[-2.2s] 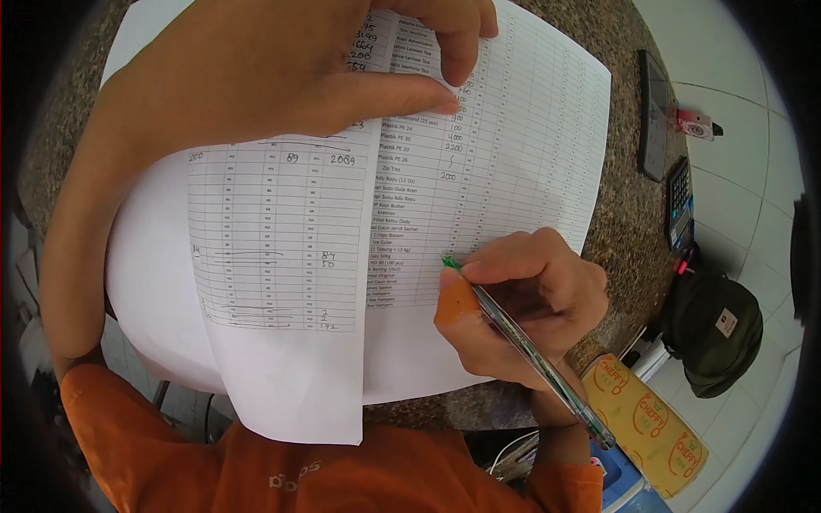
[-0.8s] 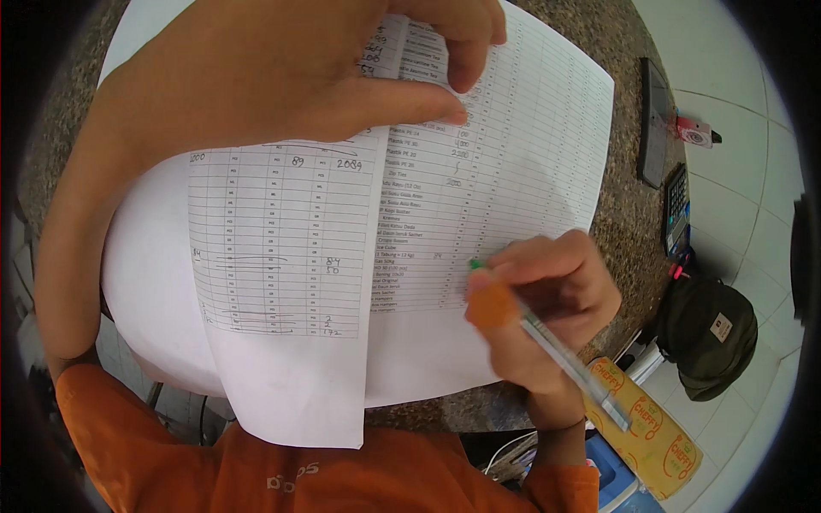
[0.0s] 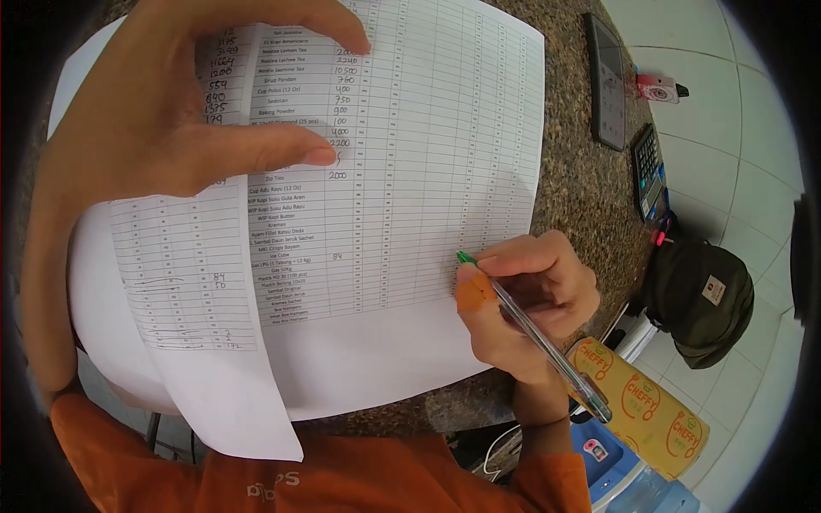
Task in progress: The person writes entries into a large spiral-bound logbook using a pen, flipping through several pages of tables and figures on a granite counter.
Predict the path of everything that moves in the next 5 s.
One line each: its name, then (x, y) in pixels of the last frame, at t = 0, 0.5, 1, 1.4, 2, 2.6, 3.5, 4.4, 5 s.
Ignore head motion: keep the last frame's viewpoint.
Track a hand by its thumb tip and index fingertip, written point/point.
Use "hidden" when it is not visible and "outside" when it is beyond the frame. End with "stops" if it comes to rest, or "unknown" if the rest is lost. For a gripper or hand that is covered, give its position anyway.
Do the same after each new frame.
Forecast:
clear pen with green tip: (535, 336) (533, 334) (533, 335) (559, 329) (564, 322) (568, 317) (571, 315) (554, 326) (554, 327)
left hand: (299, 132)/(300, 81) (299, 132)/(300, 81) (300, 134)/(304, 77) (301, 142)/(309, 83) (295, 149)/(299, 88) (293, 150)/(301, 89) (289, 151)/(298, 84) (280, 146)/(292, 70) (279, 148)/(294, 70)
right hand: (456, 273)/(489, 268) (454, 271)/(483, 266) (453, 270)/(486, 265) (490, 273)/(524, 268) (503, 264)/(531, 264) (512, 258)/(534, 260) (520, 252)/(545, 260) (489, 264)/(517, 266) (489, 264)/(521, 268)

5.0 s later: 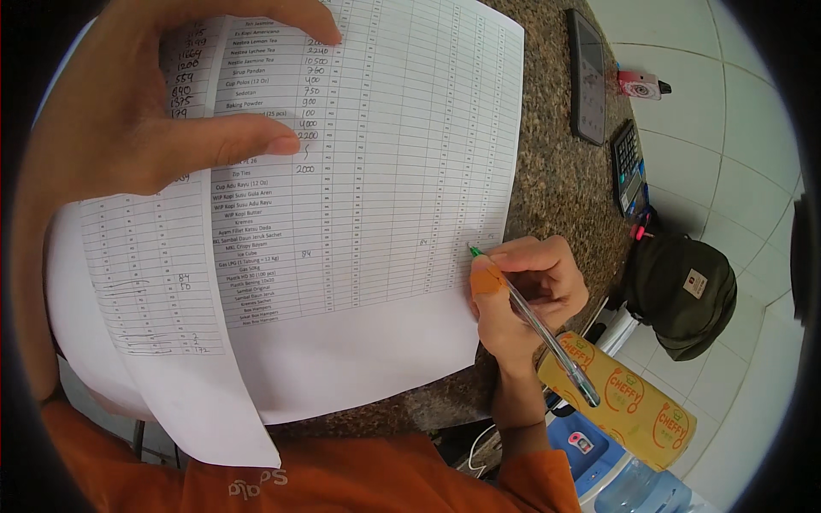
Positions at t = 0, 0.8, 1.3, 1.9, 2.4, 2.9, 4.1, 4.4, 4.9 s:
clear pen with green tip: (535, 324) (549, 316) (557, 314) (440, 438) (430, 402) (437, 403) (473, 363) (441, 378) (437, 383)
white paper logbook with printed tables: (236, 212) (240, 205) (246, 203) (188, 244) (195, 223) (195, 222) (200, 242) (212, 233) (221, 240)
left hand: (252, 145)/(269, 64) (263, 141)/(283, 57) (262, 127)/(288, 43) (286, 125)/(304, 32) (309, 124)/(239, 88) (317, 112)/(239, 80) (266, 120)/(179, 106) (270, 141)/(195, 95) (262, 139)/(179, 95)
right hand: (468, 262)/(500, 266) (493, 253)/(516, 259) (500, 252)/(527, 255) (381, 382)/(427, 373) (376, 348)/(384, 321) (380, 335)/(376, 309) (387, 296)/(402, 281) (347, 317)/(378, 308) (348, 319)/(376, 314)

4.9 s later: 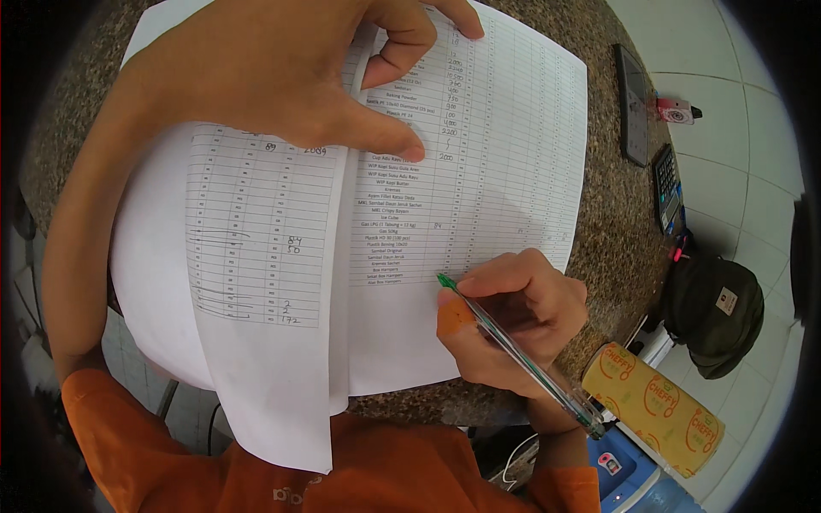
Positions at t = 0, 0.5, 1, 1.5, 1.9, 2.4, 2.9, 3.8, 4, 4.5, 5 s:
clear pen with green tip: (520, 354) (515, 353) (514, 356) (515, 358) (521, 356) (529, 360) (531, 363) (569, 343) stops
white paper logbook with printed tables: (346, 205) (349, 208) (347, 209) (347, 211) (322, 218) (339, 214) (349, 209) (323, 202) (325, 201) (325, 204) (321, 208)
left hand: (393, 126)/(330, 70) (393, 132)/(333, 74) (388, 128)/(334, 68) (390, 128)/(334, 71) (394, 129)/(340, 75) (415, 137)/(353, 78) (393, 128)/(340, 67) (315, 119)/(300, 71) (314, 121)/(303, 72) stops
right hand: (442, 296)/(472, 289) (441, 295)/(469, 291) (440, 295)/(466, 300) (442, 304)/(466, 301) (447, 307)/(472, 300) (452, 306)/(481, 298) (455, 300)/(485, 301) (510, 293)/(537, 287) (507, 295)/(534, 288) (508, 294)/(535, 290) (506, 300)/(531, 295)

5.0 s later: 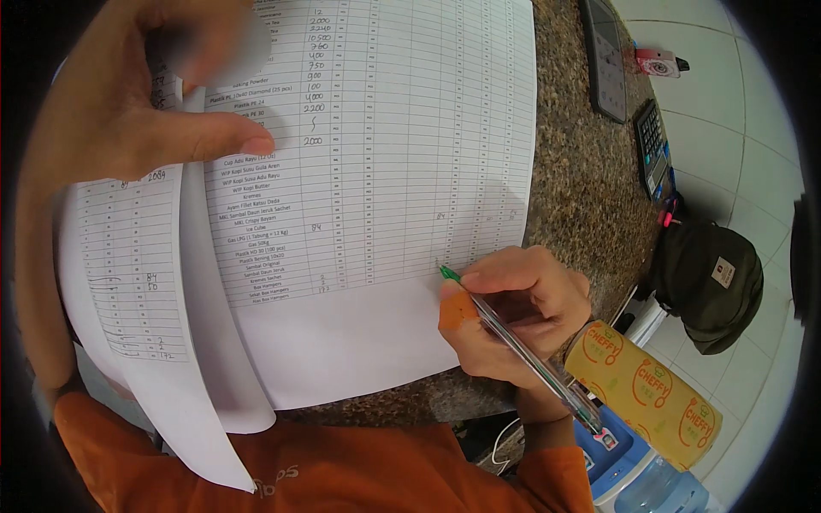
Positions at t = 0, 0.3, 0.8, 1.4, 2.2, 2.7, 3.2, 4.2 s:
clear pen with green tip: (520, 348) (528, 352) (528, 354) (505, 370) (532, 358) (527, 357) (532, 366) (528, 366)
white paper logbook with printed tables: (248, 205) (254, 200) (255, 200) (245, 185) (253, 167) (243, 162) stops
left hand: (212, 129)/(169, 89) (217, 123)/(176, 89) (218, 126)/(176, 82) (219, 110)/(210, 71) (347, 355)/(411, 301) (287, 306)/(373, 272) (282, 300)/(368, 275) (335, 354)/(418, 310)
right hand: (445, 291)/(473, 286) (448, 300)/(479, 293) (448, 293)/(479, 292) (444, 322)/(481, 309) (465, 296)/(498, 292) (462, 292)/(494, 295) (464, 307)/(499, 304) (463, 309)/(494, 306)

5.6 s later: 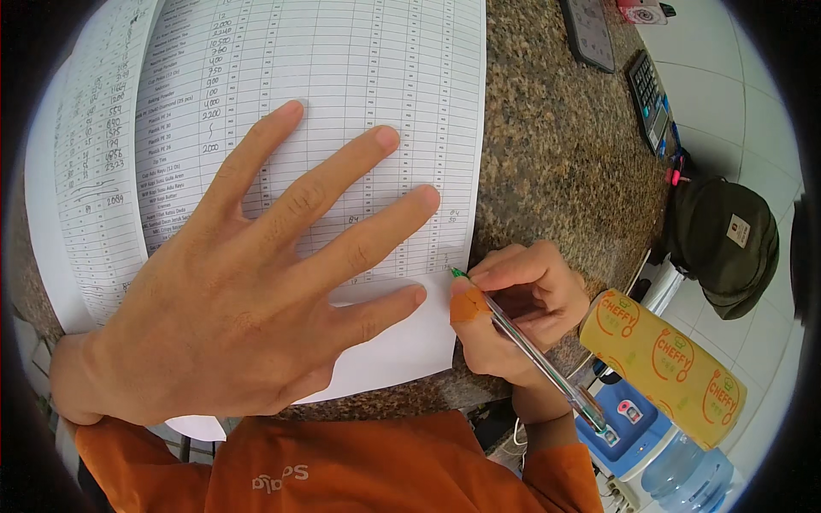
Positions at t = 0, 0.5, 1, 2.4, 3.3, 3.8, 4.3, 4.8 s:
clear pen with green tip: (529, 349) (484, 376) (463, 377) (573, 254) (549, 253) (562, 305) (267, 324) (371, 256)
white paper logbook with printed tables: (195, 169) (195, 169) (195, 169) (199, 182) (182, 193) (192, 193) (164, 214) (180, 204)
left hand: (302, 359)/(381, 308) (310, 344)/(324, 303) (322, 330)/(321, 310) unknown
right hand: (446, 282)/(482, 282) (407, 321)/(444, 316) (374, 299)/(395, 300) (529, 165)/(538, 168) (490, 163)/(505, 161) (579, 202)/(490, 194) (134, 240)/(167, 230) (227, 153)/(257, 161)

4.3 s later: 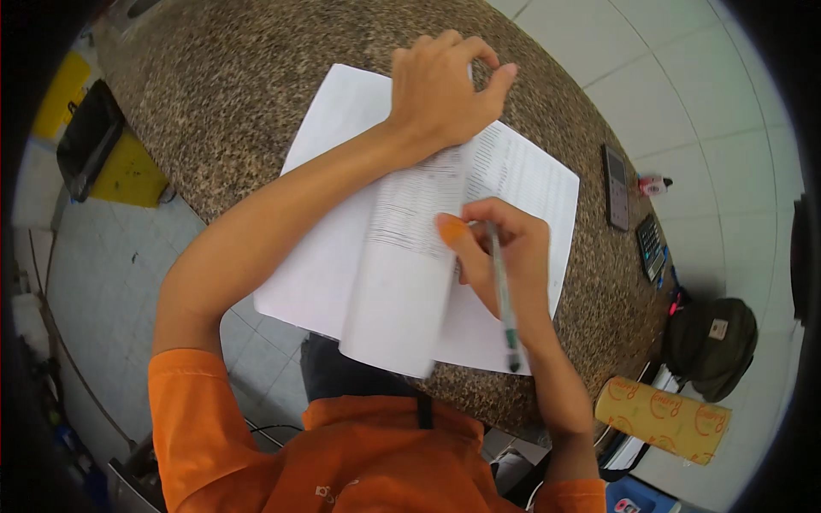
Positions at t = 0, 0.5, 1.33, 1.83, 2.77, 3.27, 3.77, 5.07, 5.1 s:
clear pen with green tip: (502, 289) (554, 268) (572, 279) (648, 272) (571, 321) (574, 327) (597, 315) (617, 357) (621, 357)
white paper logbook with printed tables: (413, 224) (418, 226) (422, 220) (430, 232) (414, 228) (420, 225) (426, 221) (435, 231) (432, 229)
left hand: (510, 72)/(488, 63) (501, 51)/(479, 65) (499, 56)/(496, 66) (489, 90)/(472, 96) (460, 95)/(457, 88) unknown
right hand: (439, 221)/(451, 230) (504, 218)/(513, 227) (544, 210)/(516, 231) (669, 243)/(623, 246) (532, 292)/(549, 289) (537, 303)/(556, 294) (584, 303)/(584, 297) (645, 312)/(596, 276) (666, 320)/(605, 272)

